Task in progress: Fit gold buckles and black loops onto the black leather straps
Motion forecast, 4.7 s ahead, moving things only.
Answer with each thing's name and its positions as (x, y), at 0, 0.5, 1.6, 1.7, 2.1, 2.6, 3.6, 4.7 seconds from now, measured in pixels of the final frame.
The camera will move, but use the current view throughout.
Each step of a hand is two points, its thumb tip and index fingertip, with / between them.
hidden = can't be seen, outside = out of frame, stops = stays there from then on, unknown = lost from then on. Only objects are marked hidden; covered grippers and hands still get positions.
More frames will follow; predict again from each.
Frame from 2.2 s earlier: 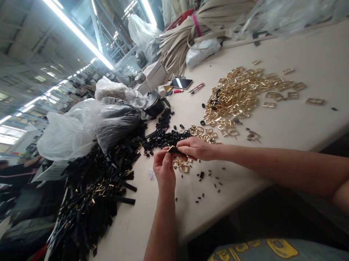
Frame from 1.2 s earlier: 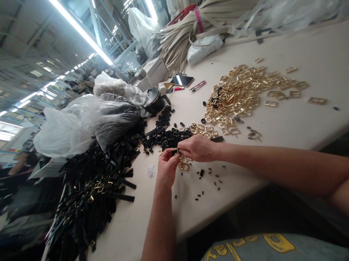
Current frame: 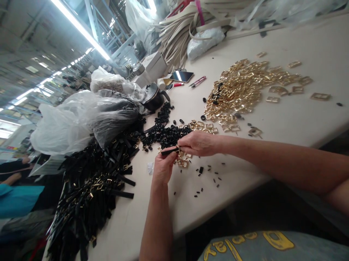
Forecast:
black leather strap: (171, 149) (171, 148) (178, 152) (178, 152) (175, 137) (163, 130) (163, 131) (162, 139)
small black loop: hidden hidden hidden hidden hidden hidden (158, 146) (171, 149)
left hand: (176, 152)/(174, 149) (175, 147)/(171, 148) (178, 153)/(176, 150) (178, 152)/(177, 152) (173, 148)/(172, 146) (183, 146)/(183, 147) (157, 148)/(157, 144) (169, 149)/(166, 148)
right hand: (181, 149)/(187, 152) (181, 149)/(187, 152) (181, 147)/(187, 145) (179, 146)/(184, 144) (179, 150)/(178, 146) (175, 144)/(175, 147) (175, 144)/(180, 147) (176, 150)/(180, 154)

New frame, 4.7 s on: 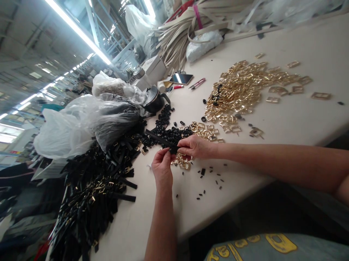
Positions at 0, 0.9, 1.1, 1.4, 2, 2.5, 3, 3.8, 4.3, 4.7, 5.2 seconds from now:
black leather strap: (164, 141) (168, 146) (167, 146) (169, 147) (173, 148) stops
small black loop: (172, 151) (176, 151) (176, 152) (178, 150) (175, 151) (174, 152) (176, 152) (178, 148) stops
left hand: (170, 151)/(168, 150) (174, 154)/(172, 150) (175, 153)/(173, 151) (176, 151)/(174, 149) (172, 150)/(171, 149) (171, 150)/(171, 150) (173, 152)/(172, 150) (176, 150)/(173, 148) stops
right hand: (178, 152)/(181, 155) (181, 154)/(186, 158) (179, 152)/(185, 156) (178, 148)/(180, 150) (179, 152)/(175, 149) (178, 152)/(176, 151) (179, 151)/(177, 152) (178, 143)/(171, 137) (178, 142)/(171, 137) (178, 143)/(171, 138) (179, 146)/(172, 139)

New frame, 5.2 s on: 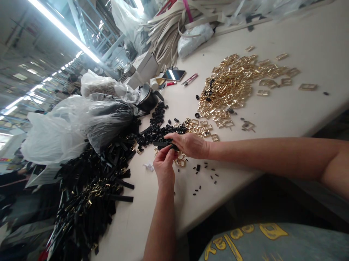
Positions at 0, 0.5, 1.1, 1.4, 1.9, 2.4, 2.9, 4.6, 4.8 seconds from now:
black leather strap: (167, 145) (166, 145) (165, 143) (164, 144) (156, 146) (159, 150) (157, 149) hidden hidden
small black loop: (174, 147) (173, 146) (171, 146) (170, 146) (167, 145) (166, 150) (167, 149) hidden hidden
left hand: (173, 149)/(170, 147) (170, 147)/(170, 146) (168, 147)/(169, 149) (167, 147)/(167, 149) (164, 146)/(166, 145) (162, 146)/(165, 148) (164, 147)/(166, 146) (76, 212)/(79, 203) (116, 158)/(117, 154)
right hand: (174, 143)/(166, 137) (171, 138)/(164, 134) (173, 150)/(169, 147) (173, 149)/(172, 148) (171, 145)/(172, 146) (174, 149)/(172, 150) (173, 149)/(173, 149) (177, 119)/(179, 119) (178, 122)/(179, 122)

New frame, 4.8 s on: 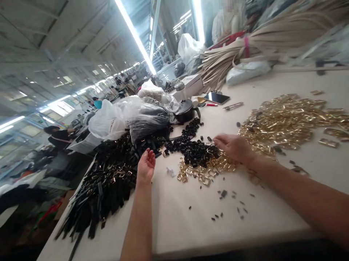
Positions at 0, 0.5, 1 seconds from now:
left hand: (147, 152)/(149, 150) (173, 143)/(175, 139) (151, 132)/(150, 135)

